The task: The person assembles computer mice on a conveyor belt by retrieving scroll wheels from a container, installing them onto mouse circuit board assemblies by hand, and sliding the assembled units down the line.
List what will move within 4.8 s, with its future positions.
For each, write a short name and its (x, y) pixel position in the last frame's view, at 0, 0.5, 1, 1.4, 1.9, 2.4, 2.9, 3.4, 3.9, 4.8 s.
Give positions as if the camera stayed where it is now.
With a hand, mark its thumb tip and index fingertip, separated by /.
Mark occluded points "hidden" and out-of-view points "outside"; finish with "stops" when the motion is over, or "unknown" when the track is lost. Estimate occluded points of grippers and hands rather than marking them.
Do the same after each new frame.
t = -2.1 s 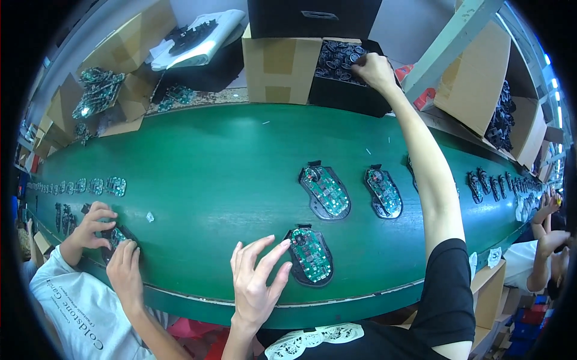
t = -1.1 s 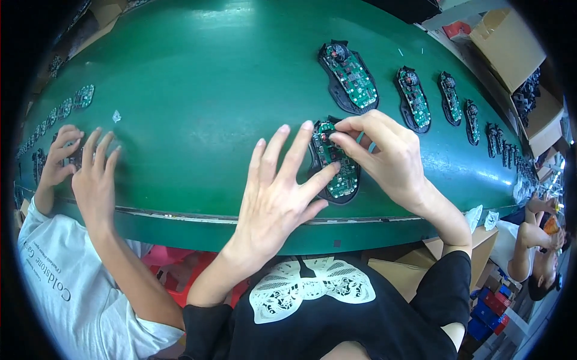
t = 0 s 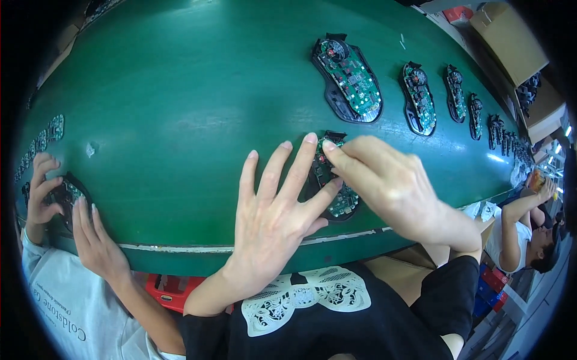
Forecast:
black mouse base with green circuit board: (335, 178) (320, 179) (317, 182) (317, 181) (319, 158) (248, 78) stops
black mouse base with green circuit board: (72, 200) (72, 200) (72, 200) (72, 200) (72, 200) (72, 200) (127, 164) (222, 195) (255, 189) (268, 194)
black scroll wheel: (332, 153) (297, 171) (293, 178) (296, 176) (292, 141) (224, 50) stops
black scroll wheel: hidden hidden hidden hidden hidden hidden hidden hidden (312, 153) (273, 163)
left hand: (311, 222)/(331, 184) (296, 227)/(319, 190) (293, 226)/(314, 196) (294, 224)/(316, 193) (293, 185)/(307, 159) (179, 118)/(182, 57) (170, 195)/(146, 161) (260, 224)/(245, 177) (252, 218)/(267, 178) (276, 220)/(286, 193)
right hand: (351, 182)/(330, 147) (372, 176)/(371, 164) (341, 205)/(347, 198) (340, 201)/(345, 196) (363, 204)/(370, 183) outside outside unknown

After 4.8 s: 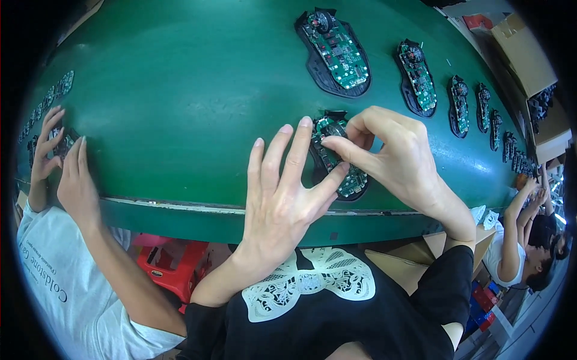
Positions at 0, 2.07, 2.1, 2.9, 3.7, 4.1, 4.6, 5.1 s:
black mouse base with green circuit board: (339, 157) (346, 157) (345, 160) (337, 166) (342, 168) (332, 160) (272, 50) (272, 50)
black scroll wheel: (334, 133) (344, 140) (336, 142) (323, 157) (329, 155) (315, 140) (251, 29) (251, 29)
left hand: (318, 194)/(338, 165) (329, 192)/(340, 170) (325, 193)/(339, 170) (315, 196)/(338, 176) (319, 194)/(342, 174) (301, 181)/(326, 159) (245, 88)/(273, 54) unknown
right hand: (329, 148)/(352, 136) (380, 181)/(370, 140) (386, 179)/(374, 139) (358, 192)/(365, 185) (384, 188)/(388, 179) (418, 175)/(422, 163) (416, 170)/(420, 160) (415, 167)/(416, 158)

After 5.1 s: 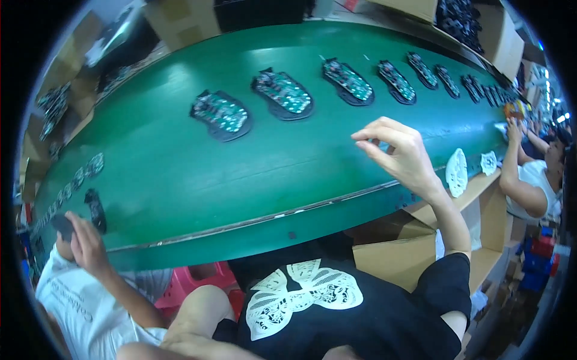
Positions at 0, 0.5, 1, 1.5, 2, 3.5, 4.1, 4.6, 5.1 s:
black mouse base with green circuit board: hidden hidden (111, 213) (111, 213) (141, 196) (191, 158) (202, 160) (203, 157) (174, 128)
right hand: (358, 147)/(355, 140) (345, 172)/(345, 168) (333, 199)/(345, 193) (332, 196)/(342, 194) outside (254, 185)/(240, 173) (237, 187)/(233, 175) (246, 187)/(237, 173) (211, 156)/(193, 140)

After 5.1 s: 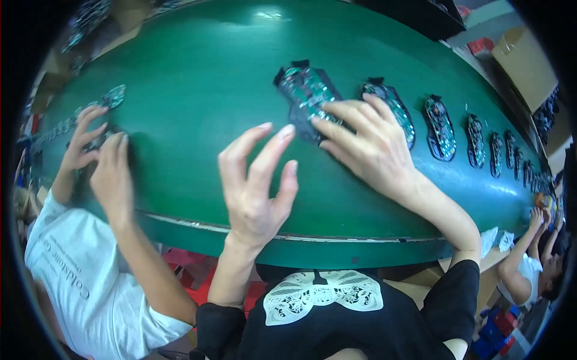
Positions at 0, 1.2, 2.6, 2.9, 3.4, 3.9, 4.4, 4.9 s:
black mouse base with green circuit board: (308, 101) (319, 92) stops
black mouse base with green circuit board: hidden (120, 148) (120, 148) (120, 148) (120, 148) (120, 148) (227, 134) (290, 153)
left hand: (285, 164)/(285, 131) (399, 217)/(373, 235) (365, 199)/(350, 213) (363, 193)/(347, 210) (339, 196)/(310, 224) (169, 161)/(148, 147) (248, 177)/(239, 141) (268, 173)/(253, 139)
right hand: (331, 151)/(322, 125) (437, 201)/(439, 188) (420, 197)/(423, 198) (420, 198)/(423, 199) (413, 198)/(416, 198) (435, 129)/(439, 126) outside outside

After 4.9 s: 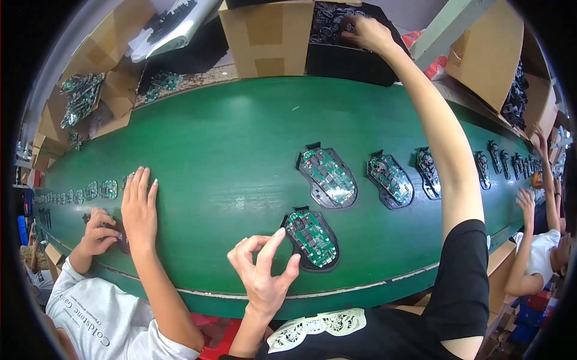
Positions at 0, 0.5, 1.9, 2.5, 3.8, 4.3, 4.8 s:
black mouse base with green circuit board: (327, 176) (327, 176) (336, 180) (359, 237) (359, 242) (360, 242) (362, 222)
black scroll wheel: hidden hidden (393, 226) (346, 227) (348, 236) (350, 237) (351, 214)
left hand: (293, 256)/(276, 231) (278, 251)/(280, 236) (328, 202)/(339, 166) (345, 267)/(360, 241) (345, 271)/(360, 250) (348, 270)/(361, 252) (319, 255)/(325, 231)
right hand: (339, 36)/(340, 28) (343, 32)/(354, 26) (389, 220)/(389, 200) (352, 228)/(353, 211) (390, 244)/(387, 234) (376, 263)/(379, 254) (377, 253)/(370, 240)

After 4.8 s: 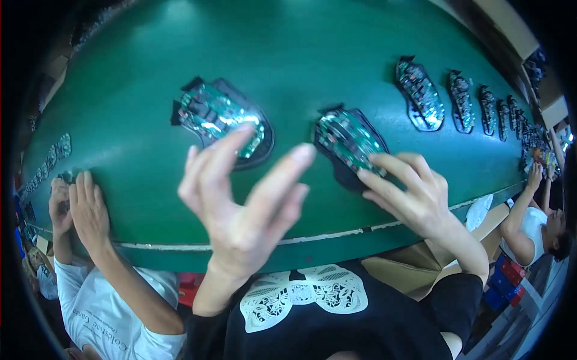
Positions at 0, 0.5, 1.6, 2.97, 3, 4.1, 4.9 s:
black mouse base with green circuit board: (352, 147) (372, 81) stops
black mouse base with green circuit board: (225, 121) (225, 121) (327, 163) (337, 162) (337, 162) (344, 161) (281, 71)
black scroll wheel: (335, 132) (356, 55) stops
black scroll wheel: hidden hidden (382, 3) (329, 141) (329, 140) (335, 139) (255, 47)
left hand: (287, 191)/(293, 156) (209, 171)/(201, 143) (311, 206)/(335, 166) (318, 202)/(336, 169) (318, 202)/(336, 169) (282, 187)/(317, 168) (166, 207)/(161, 190)
right hand: (369, 191)/(362, 173) outside (395, 8)/outside (358, 173)/(340, 141) (357, 172)/(338, 138) (368, 204)/(370, 186) outside

